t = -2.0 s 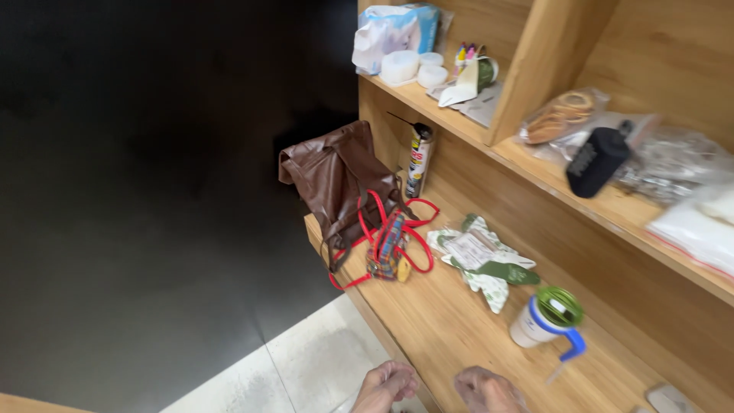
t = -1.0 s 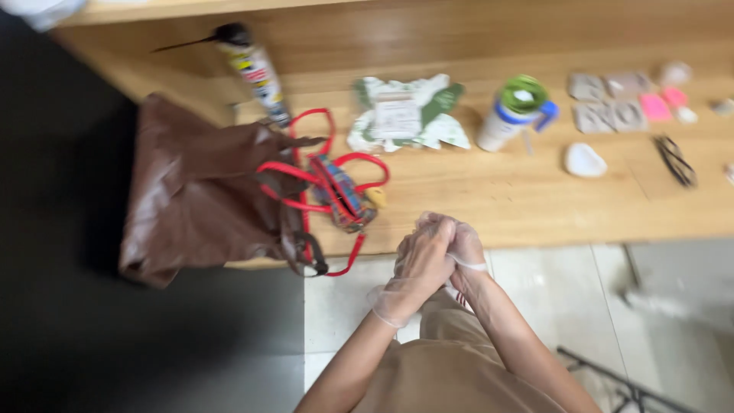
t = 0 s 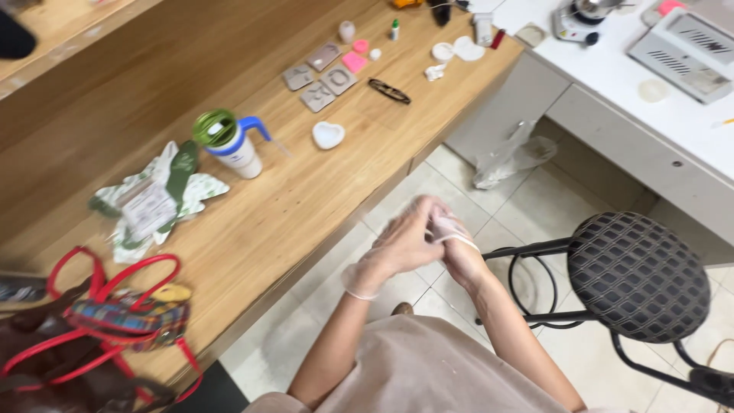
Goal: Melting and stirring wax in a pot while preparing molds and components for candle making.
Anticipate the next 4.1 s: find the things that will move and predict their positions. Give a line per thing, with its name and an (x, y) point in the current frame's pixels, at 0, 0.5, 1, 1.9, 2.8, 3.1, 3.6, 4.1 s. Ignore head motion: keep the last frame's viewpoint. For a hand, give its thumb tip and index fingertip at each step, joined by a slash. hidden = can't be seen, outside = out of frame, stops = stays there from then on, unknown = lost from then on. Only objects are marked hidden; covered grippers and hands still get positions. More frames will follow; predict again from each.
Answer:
clear disposable glove: (447, 227) (536, 151) (519, 9) outside outside outside outside outside
clear disposable glove: (392, 247) (462, 168) (452, 52) outside outside outside outside outside
left hand: (445, 240)/(443, 207) (493, 138)/(499, 144) (480, 21)/(479, 32) outside outside outside outside outside
right hand: (437, 213)/(429, 209) (501, 141)/(485, 157) (516, 31)/(480, 37) outside outside outside outside outside

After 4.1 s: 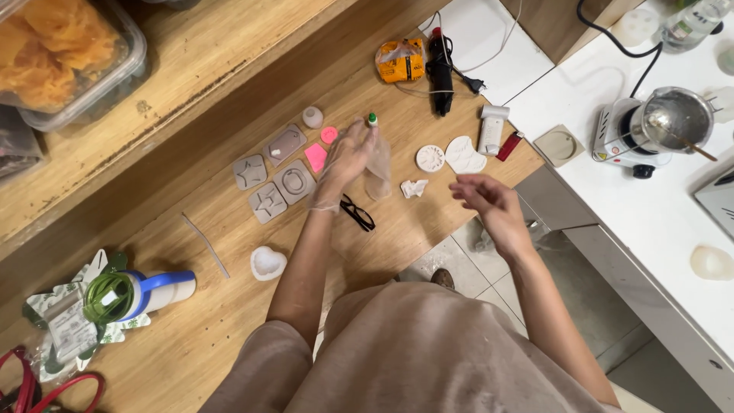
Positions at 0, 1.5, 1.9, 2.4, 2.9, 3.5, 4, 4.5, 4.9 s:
clear disposable glove: (344, 163) (384, 195) (402, 197) (422, 209) (440, 214) (444, 211) (435, 200) (435, 200) (416, 206)
left hand: (378, 129)/(368, 122) (383, 150)/(428, 138) (435, 154)/(467, 140) (479, 196)/(480, 166) (500, 214)/(511, 181) (481, 190)/(494, 169) (484, 178)/(495, 143) (468, 178)/(471, 170) (466, 193)/(455, 169)
right hand: (464, 191)/(459, 176) (520, 124)/(515, 147) (473, 136)/(476, 166) (470, 162)/(481, 192) (516, 147)/(498, 189) (475, 185)/(472, 206) (490, 167)/(488, 188) (472, 165)/(465, 196) (504, 161)/(491, 190)

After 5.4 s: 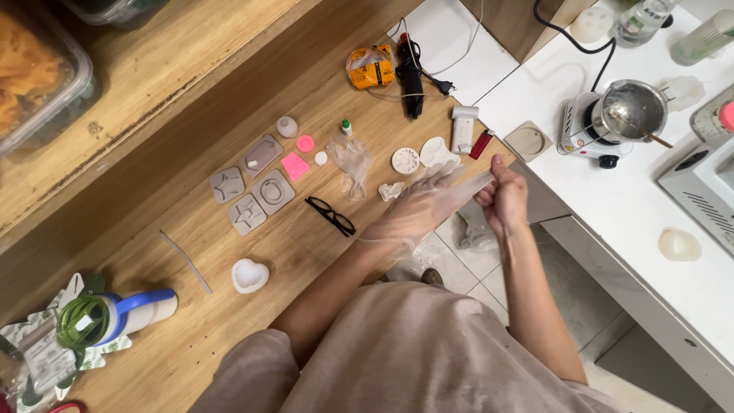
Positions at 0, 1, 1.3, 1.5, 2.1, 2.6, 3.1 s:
clear disposable glove: (424, 206) (401, 187) (386, 169) (400, 173) (408, 170) (409, 170) (368, 200)
left hand: (461, 204)/(457, 172) (416, 170)/(417, 170) (390, 146)/(397, 164) (415, 156)/(415, 156) (388, 172)/(396, 164) (358, 183)/(355, 176) (314, 198)/(315, 193)
right hand: (496, 157)/(494, 183) (453, 137)/(447, 138) (382, 208)/(393, 197) (404, 200)/(412, 196) (420, 216)/(411, 191) (447, 147)/(444, 144) (463, 168)/(465, 145)

